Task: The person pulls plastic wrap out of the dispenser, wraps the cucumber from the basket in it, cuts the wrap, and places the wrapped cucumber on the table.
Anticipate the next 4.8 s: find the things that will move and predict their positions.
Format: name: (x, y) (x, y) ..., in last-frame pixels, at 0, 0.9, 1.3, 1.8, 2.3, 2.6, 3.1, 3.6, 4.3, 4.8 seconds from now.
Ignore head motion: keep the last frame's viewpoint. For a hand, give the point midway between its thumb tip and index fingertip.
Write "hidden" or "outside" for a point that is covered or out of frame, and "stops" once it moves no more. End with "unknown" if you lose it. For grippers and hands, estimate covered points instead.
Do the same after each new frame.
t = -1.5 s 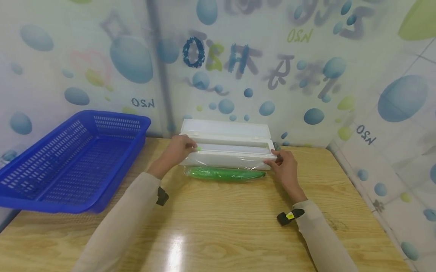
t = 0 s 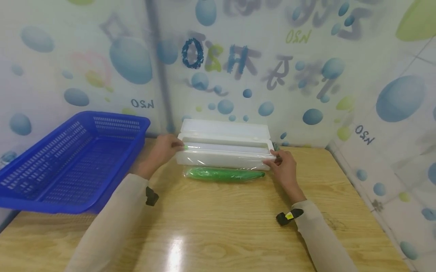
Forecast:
green cucumber in clear plastic wrap: (224, 175) (224, 175) (224, 175) (226, 173) (228, 173) (228, 173) (229, 185) (227, 194) stops
left hand: (179, 146) (173, 145) (174, 144) (193, 172) (195, 173) (196, 174) (194, 180) (193, 192) (190, 196) (189, 193)
right hand: (264, 156) (264, 156) (264, 156) (265, 156) (264, 155) (265, 155) (265, 159) (256, 197) stops

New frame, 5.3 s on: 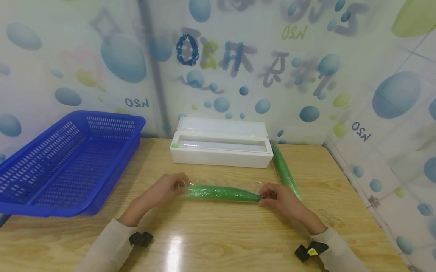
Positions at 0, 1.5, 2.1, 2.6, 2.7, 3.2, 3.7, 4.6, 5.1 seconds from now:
green cucumber in clear plastic wrap: (222, 193) (223, 191) (223, 191) (223, 192) (223, 192) (224, 193) (225, 194) (225, 184) (222, 183)
left hand: (185, 189) (185, 189) (186, 186) (186, 188) (186, 188) (186, 188) (187, 185) (188, 180) (184, 181)
right hand: (256, 200) (258, 196) (259, 194) (259, 193) (259, 193) (257, 196) (257, 194) (259, 186) (256, 184)

